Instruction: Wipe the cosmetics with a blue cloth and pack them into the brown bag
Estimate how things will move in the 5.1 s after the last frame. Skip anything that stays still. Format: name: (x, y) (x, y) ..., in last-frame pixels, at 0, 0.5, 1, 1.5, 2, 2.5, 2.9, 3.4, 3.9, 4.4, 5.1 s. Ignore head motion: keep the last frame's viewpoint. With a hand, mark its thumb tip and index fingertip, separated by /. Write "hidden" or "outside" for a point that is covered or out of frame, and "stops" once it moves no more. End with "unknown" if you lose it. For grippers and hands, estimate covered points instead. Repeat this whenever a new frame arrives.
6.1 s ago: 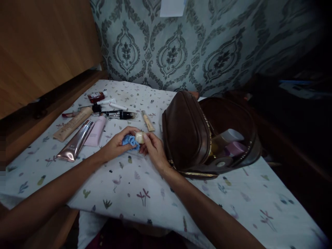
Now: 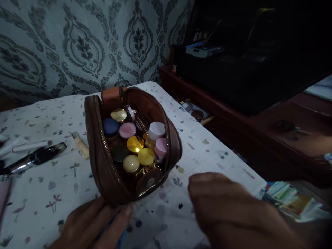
blue cloth: (115, 232) (81, 213) (72, 178) (83, 176) (61, 164) (34, 166) (25, 169) outside outside outside outside
black bottle with silver cap: (37, 156) (37, 156) (37, 156) (37, 156) (37, 156) (37, 156) (45, 155) (32, 168) (39, 196) (45, 202) (44, 202)
left hand: (106, 245)/(126, 213) (87, 202)/(90, 193) (75, 176)/(78, 168) (88, 172)/(86, 174) (55, 171)/(63, 162) (29, 174)/(28, 162) (26, 172)/(30, 161) (1, 172)/(10, 166) outside/(20, 179) outside/(22, 172) outside/(22, 181)
right hand: (163, 220)/(207, 241) outside outside outside outside/(86, 246) outside/(78, 248) outside/(74, 247) (55, 194)/(51, 168) (22, 206)/(41, 195) (4, 217)/(46, 198) (8, 213)/(43, 203)

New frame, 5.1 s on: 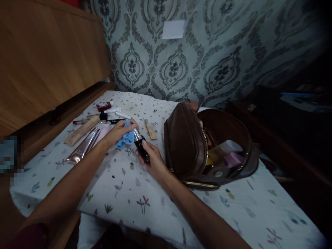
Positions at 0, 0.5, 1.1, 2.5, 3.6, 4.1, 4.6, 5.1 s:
blue cloth: (126, 137) (124, 136) (122, 134) (123, 135) (123, 135) (133, 145) (133, 157) (118, 154)
black bottle with silver cap: (141, 146) (141, 141) (136, 144) (141, 144) (137, 143) (144, 137) (141, 137) (140, 141)
left hand: (137, 126)/(136, 129) (136, 129)/(134, 128) (133, 125)/(133, 125) (134, 123)/(137, 125) (134, 121)/(135, 125) (144, 136)/(142, 144) (145, 153)/(143, 144) (128, 142)/(131, 141)
right hand: (142, 140)/(139, 147) (135, 146)/(138, 143) (139, 141)/(135, 148) (148, 134)/(137, 149) (139, 142)/(136, 145) (145, 138)/(141, 139) (142, 142)/(142, 140) (151, 131)/(154, 132)

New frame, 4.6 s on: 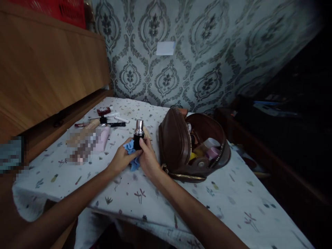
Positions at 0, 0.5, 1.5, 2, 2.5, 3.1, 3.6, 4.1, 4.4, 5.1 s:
blue cloth: (132, 153) (119, 150) (114, 139) (129, 148) (167, 150) (180, 136) (174, 138) (174, 139) (170, 140) (168, 141)
black bottle with silver cap: (139, 136) (138, 138) (137, 149) (145, 146) (187, 130) (247, 111) (221, 118) (192, 130) (186, 132) (188, 131)
left hand: (142, 149)/(140, 142) (128, 139)/(130, 139) (124, 133)/(122, 131) (142, 144)/(143, 147) (174, 121)/(174, 135) (194, 140)/(193, 131) (184, 140)/(187, 136) (185, 139)/(188, 135) (181, 140)/(186, 136) (180, 142)/(183, 135)
right hand: (139, 139)/(140, 138) (147, 128)/(149, 130) (149, 150)/(147, 165) (150, 156)/(153, 167) (203, 142)/(203, 131) (255, 105)/(259, 108) (227, 112)/(226, 116) (194, 129)/(192, 127) (189, 133)/(186, 131) (196, 132)/(190, 128)

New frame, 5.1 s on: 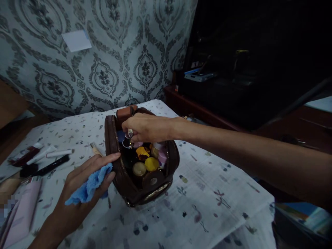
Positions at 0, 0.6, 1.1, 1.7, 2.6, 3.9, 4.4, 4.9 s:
blue cloth: (91, 185) (94, 185) (88, 190) (71, 185) (10, 198) (25, 189) (28, 190) hidden
metallic rose-gold tube: (7, 223) (7, 223) (7, 223) (7, 223) (28, 240) (44, 205) (44, 205) hidden
pale pink tube: (25, 209) (25, 209) (25, 209) (25, 209) (25, 209) (25, 209) (41, 202) (42, 194)
left hand: (111, 172)/(117, 156) (113, 173)/(114, 151) (100, 180)/(101, 160) (56, 194)/(66, 173) (2, 210)/(6, 194) (39, 183)/(28, 187) (40, 183)/(29, 190) unknown
right hand: (136, 139)/(129, 137) (136, 139)/(130, 136) (133, 131)/(134, 139) (67, 243)/(85, 245) (68, 223)/(79, 228) (56, 209)/(57, 194) (49, 216)/(48, 196) (39, 213)/(44, 189)

